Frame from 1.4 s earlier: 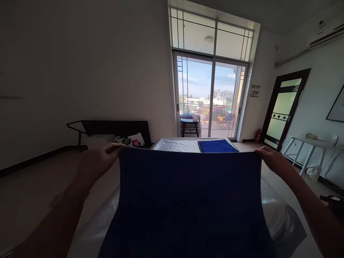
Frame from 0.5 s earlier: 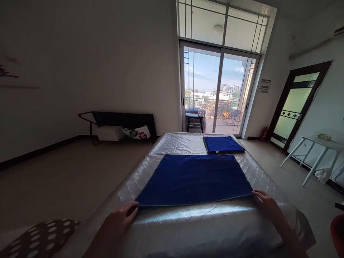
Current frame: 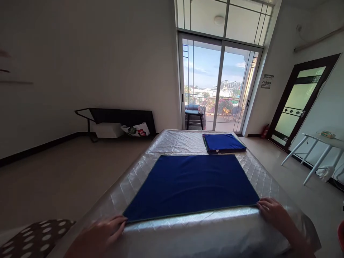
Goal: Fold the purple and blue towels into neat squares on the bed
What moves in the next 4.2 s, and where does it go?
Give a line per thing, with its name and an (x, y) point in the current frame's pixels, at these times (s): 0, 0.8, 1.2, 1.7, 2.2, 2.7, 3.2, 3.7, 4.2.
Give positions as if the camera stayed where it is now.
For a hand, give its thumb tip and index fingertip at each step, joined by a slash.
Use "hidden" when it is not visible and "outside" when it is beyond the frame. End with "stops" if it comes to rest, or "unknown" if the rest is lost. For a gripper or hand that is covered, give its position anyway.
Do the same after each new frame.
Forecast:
left hand: (122, 224)/(127, 221) (192, 164)/(192, 159) (166, 162)/(165, 157) (169, 161)/(168, 156) (169, 161)/(167, 155) (166, 162)/(165, 156) (226, 174)/(225, 167) (161, 167)/(156, 162) (167, 165)/(161, 159)
right hand: (258, 201)/(255, 204) (227, 160)/(228, 156) (229, 160)/(231, 156) (212, 158)/(213, 153) (220, 160)/(222, 155) (230, 159)/(232, 154) (229, 159)/(232, 154) (229, 158)/(232, 154) (228, 168)/(231, 162)

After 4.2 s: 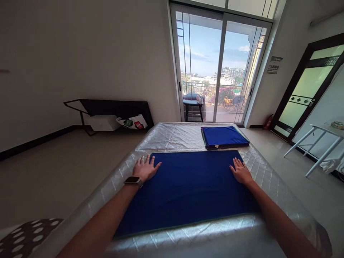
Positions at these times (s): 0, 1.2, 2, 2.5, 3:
left hand: (160, 163)/(154, 156) (149, 183)/(142, 173) (210, 171)/(206, 161) (155, 165)/(149, 158) unknown
right hand: (230, 165)/(233, 159) (235, 170)/(236, 163) (236, 175)/(239, 166) (236, 172)/(238, 165) (232, 156)/(234, 150)

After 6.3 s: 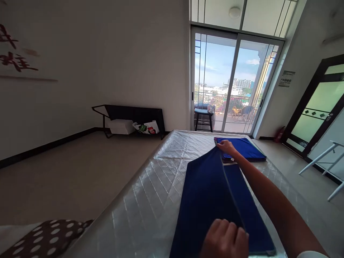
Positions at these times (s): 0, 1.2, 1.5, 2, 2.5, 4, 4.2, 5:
blue towel with green trim: (212, 197) (223, 206) (224, 204) (225, 203) (229, 206) (230, 223) (217, 221) (198, 187)
left hand: (239, 231)/(239, 243) outside/(198, 254) (194, 252)/(195, 254) (191, 249)/(194, 241) (189, 239)/(192, 236) unknown
right hand: (217, 145)/(217, 149) (266, 242)/(268, 240) (275, 252)/(267, 243) (272, 238)/(265, 231) (281, 253)/(275, 237) outside (306, 156)/(289, 153) (237, 212)/(230, 215)

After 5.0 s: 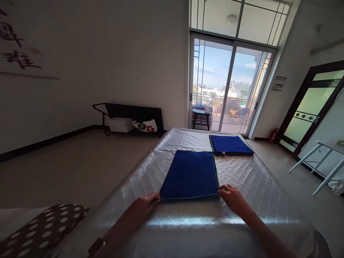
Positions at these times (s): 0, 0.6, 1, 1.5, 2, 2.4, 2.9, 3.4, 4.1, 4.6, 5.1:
blue towel with green trim: (191, 173) (190, 186) stops
left hand: (160, 195)/(161, 198) (151, 216)/(154, 217) (181, 163)/(181, 160) (178, 164)/(178, 158) (184, 166)/(184, 161) (183, 166)/(183, 160) (182, 165)/(182, 160) (181, 165)/(181, 159) (183, 169)/(185, 163) stops
right hand: (221, 191)/(216, 194) (217, 209)/(215, 210) (198, 162)/(200, 157) (203, 160)/(205, 155) (200, 160)/(204, 156) (198, 161)/(201, 155) (204, 161)/(209, 156) (188, 171)/(194, 164) (184, 175)/(189, 167) (207, 171)/(213, 165) (194, 179)/(201, 171)

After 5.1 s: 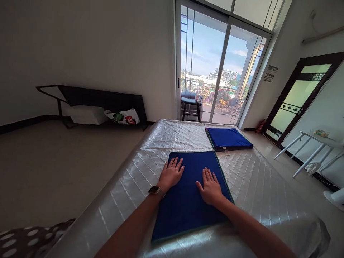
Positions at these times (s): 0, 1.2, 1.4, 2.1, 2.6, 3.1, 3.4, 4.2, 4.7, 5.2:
left hand: (182, 167)/(182, 159) (180, 172)/(182, 164) (173, 180)/(176, 170) (175, 178)/(174, 168) (174, 179)/(174, 169) (169, 174)/(170, 166) (169, 174)/(171, 165) (170, 173)/(172, 164) stops
right hand: (197, 181)/(203, 169) (188, 172)/(194, 163) (189, 172)/(194, 162) (215, 160)/(217, 155) (192, 161)/(195, 156) (207, 154)/(210, 149) (208, 154)/(209, 147) (219, 169)/(223, 162) (184, 194)/(187, 179) (210, 197)/(210, 183)

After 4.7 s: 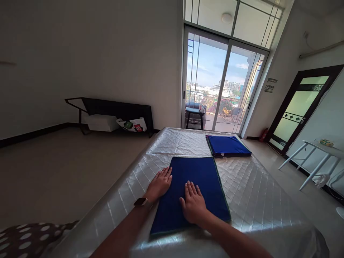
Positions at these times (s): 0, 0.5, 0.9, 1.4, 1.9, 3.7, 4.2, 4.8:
blue towel with green trim: (192, 191) (192, 191) (192, 191) (192, 191) (194, 190) (227, 228) (221, 237) (242, 190)
left hand: (169, 176)/(172, 168) (171, 175)/(172, 168) (165, 223)/(173, 208) (154, 216)/(149, 210) (156, 220)/(154, 206) (144, 223)/(147, 212) unknown
right hand: (181, 196)/(185, 182) (205, 200)/(206, 186) (203, 211)/(203, 196) (215, 210)/(209, 204) (197, 222)/(189, 221) (294, 220)/(278, 205) outside (287, 153)/(283, 158)

